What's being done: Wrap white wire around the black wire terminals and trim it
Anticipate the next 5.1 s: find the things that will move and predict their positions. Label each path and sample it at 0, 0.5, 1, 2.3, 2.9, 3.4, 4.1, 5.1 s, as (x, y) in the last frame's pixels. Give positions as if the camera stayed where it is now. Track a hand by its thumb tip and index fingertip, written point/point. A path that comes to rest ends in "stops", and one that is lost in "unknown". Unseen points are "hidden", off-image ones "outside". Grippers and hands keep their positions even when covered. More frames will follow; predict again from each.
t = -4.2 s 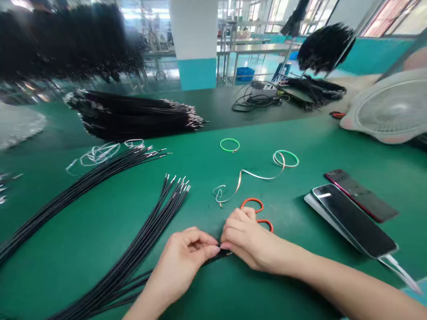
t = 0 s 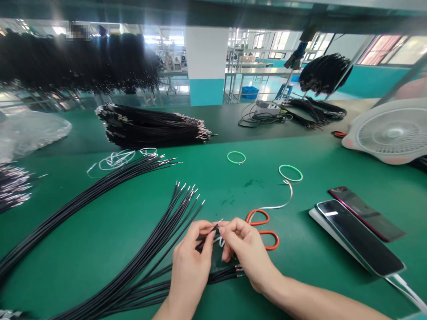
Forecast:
left hand: (212, 231)/(212, 226) (212, 236)/(220, 228) (213, 236)/(220, 226) (212, 228)/(214, 222) (209, 226)/(208, 222) (208, 226)/(209, 227) (208, 223)/(209, 227) (209, 227)/(209, 234)
right hand: (218, 224)/(226, 232) (218, 223)/(224, 232) (218, 223)/(225, 232) (215, 224)/(218, 226) (213, 229)/(215, 237) (213, 230)/(218, 239) stops

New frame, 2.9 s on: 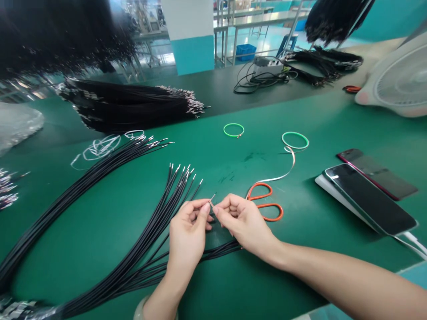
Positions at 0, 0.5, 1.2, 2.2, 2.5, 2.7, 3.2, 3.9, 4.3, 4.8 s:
flat white wire strip: (267, 181) (266, 181) (267, 181) (268, 180) (268, 180) (268, 181) (266, 182) (254, 168) stops
black wire with metal terminal: (209, 202) (209, 204) (210, 204) (210, 206) (210, 206) (209, 207) (214, 208) (227, 221) stops
left hand: (211, 203)/(209, 200) (209, 203)/(211, 204) (209, 201)/(211, 204) (210, 204)/(212, 209) (211, 205)/(213, 211) (212, 207)/(213, 213) (213, 208)/(216, 219) (223, 224)/(229, 221) (222, 228)/(229, 224) (224, 220)/(228, 228)
right hand: (214, 205)/(218, 212) (215, 207)/(221, 213) (215, 208)/(222, 213) (215, 209)/(219, 214) (216, 208)/(219, 214) (215, 208)/(219, 214) (218, 206)/(215, 212) (224, 210)/(236, 221) (224, 213)/(234, 222) (226, 215)/(234, 221)

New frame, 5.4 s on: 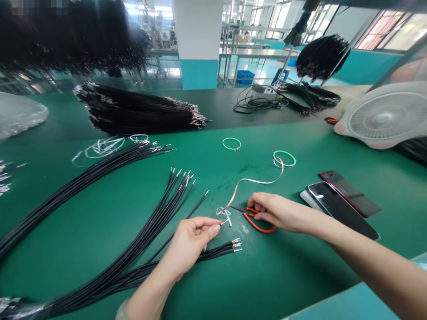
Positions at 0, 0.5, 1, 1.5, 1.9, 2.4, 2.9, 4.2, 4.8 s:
orange-handled scissors: (254, 216) (256, 232) (255, 231) (253, 231) (255, 222) (262, 217) stops
flat white wire strip: (248, 180) (248, 180) (248, 180) (248, 180) (248, 180) (248, 180) (238, 176) (270, 194) (281, 195)
black wire with metal terminal: (220, 224) (224, 230) (224, 232) (225, 233) (224, 231) (224, 234) (225, 234) hidden hidden
black wire with metal terminal: (202, 199) (202, 199) (202, 199) (202, 199) (202, 199) (202, 199) (202, 199) (201, 201) (211, 207)
left hand: (223, 225)/(222, 223) (226, 232)/(226, 228) (226, 233)/(227, 229) (226, 234)/(227, 231) (223, 233)/(223, 233) (224, 237)/(223, 237) (224, 236)/(232, 232) (203, 214)/(202, 205) (209, 212)/(214, 205)
right hand: (258, 214)/(249, 209) (248, 247)/(252, 225) (246, 246)/(251, 225) (245, 244)/(251, 225) (254, 223)/(249, 213) (225, 225)/(234, 231) (231, 199)/(231, 201) (219, 213)/(217, 217) (219, 207)/(220, 209)

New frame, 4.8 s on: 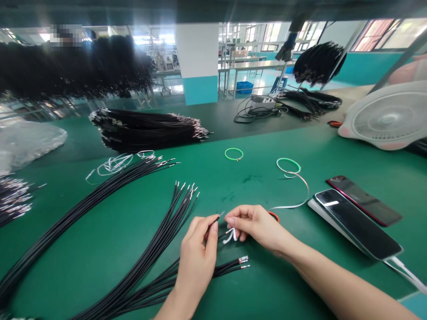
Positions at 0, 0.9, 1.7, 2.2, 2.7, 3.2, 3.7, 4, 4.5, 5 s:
flat white wire strip: (284, 207) (263, 199) (270, 207) (271, 207) (270, 207) (270, 207) (270, 208) (267, 209) (267, 209) (263, 210)
left hand: (215, 225)/(220, 217) (220, 222)/(221, 226) (218, 227)/(221, 216) (219, 229)/(215, 216) (219, 230)/(218, 220) (219, 229)/(221, 219) (218, 221)/(218, 221) (217, 220)/(214, 220) (215, 222)/(214, 217) (213, 223)/(214, 222)
right hand: (225, 220)/(226, 220) (225, 228)/(219, 214) (222, 224)/(226, 230) (222, 222)/(227, 229) (223, 222)/(227, 228) (222, 222)/(223, 226) (221, 223)/(223, 227) (220, 222)/(221, 226) stops

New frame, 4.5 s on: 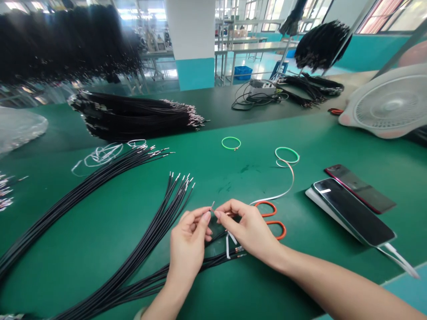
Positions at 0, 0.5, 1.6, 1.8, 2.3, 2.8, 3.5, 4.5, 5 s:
flat white wire strip: (265, 200) (263, 200) (249, 183) (249, 183) (246, 179) (246, 179) (250, 185) (261, 198) (256, 198)
black wire with metal terminal: (211, 210) (210, 213) (223, 226) (224, 226) (225, 229) (225, 227) (220, 221) (212, 214) (211, 217)
left hand: (211, 212)/(210, 207) (209, 213)/(209, 213) (216, 230)/(224, 226) (217, 233)/(226, 227) (218, 234)/(228, 229) (221, 233)/(227, 228) (218, 222)/(220, 222) (212, 214)/(211, 216) (209, 214)/(212, 218)
right hand: (217, 212)/(216, 215) (215, 211)/(215, 217) (222, 215)/(231, 228) (223, 215)/(232, 229) (223, 217)/(228, 230) (224, 216)/(230, 228) (235, 197)/(231, 207) (220, 216)/(223, 224) (216, 216)/(219, 224)

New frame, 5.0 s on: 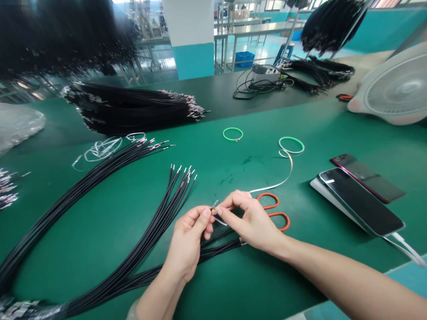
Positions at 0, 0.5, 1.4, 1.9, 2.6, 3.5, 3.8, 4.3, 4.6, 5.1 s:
orange-handled scissors: (270, 212) (270, 212) (270, 212) (270, 212) (270, 212) (270, 212) (263, 215) (270, 219) (266, 224) (262, 224)
flat white wire strip: (258, 189) (253, 175) (268, 198) (259, 190) (252, 172) (249, 171) (251, 174) stops
black wire with metal terminal: (213, 209) (220, 214) (202, 203) (218, 220) (232, 228) (227, 219) (228, 221) (230, 223) (231, 225) (232, 226)
left hand: (211, 206)/(214, 210) (217, 213)/(217, 217) (202, 201)/(206, 206) (218, 215)/(220, 223) (222, 231)/(233, 229) (227, 218)/(230, 216) (228, 221)/(230, 219) (231, 223)/(233, 221) stops
right hand: (217, 208)/(221, 215) (228, 204)/(223, 181) (223, 209)/(227, 217) (224, 200)/(217, 199) (229, 221)/(238, 230) (229, 212)/(232, 221) (265, 210)/(253, 204) (268, 218)/(259, 212) (259, 240)/(255, 220) (255, 237)/(255, 222)

